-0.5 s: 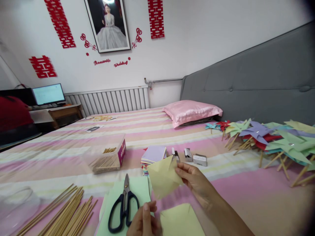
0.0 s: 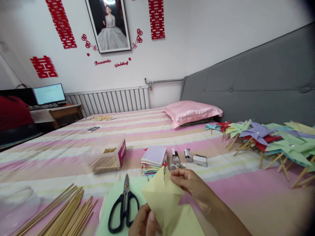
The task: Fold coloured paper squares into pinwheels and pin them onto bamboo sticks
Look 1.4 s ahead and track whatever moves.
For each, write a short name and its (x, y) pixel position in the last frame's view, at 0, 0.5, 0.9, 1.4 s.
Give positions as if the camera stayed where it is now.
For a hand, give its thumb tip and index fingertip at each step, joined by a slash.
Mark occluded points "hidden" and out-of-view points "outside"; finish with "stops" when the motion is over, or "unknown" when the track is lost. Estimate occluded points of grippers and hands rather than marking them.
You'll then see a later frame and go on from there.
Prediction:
pale yellow paper square: (163, 196) (158, 195) (158, 210) (159, 210)
right hand: (170, 176)/(169, 175) (171, 185)/(170, 186) (172, 203)/(169, 203) (168, 207)/(168, 204)

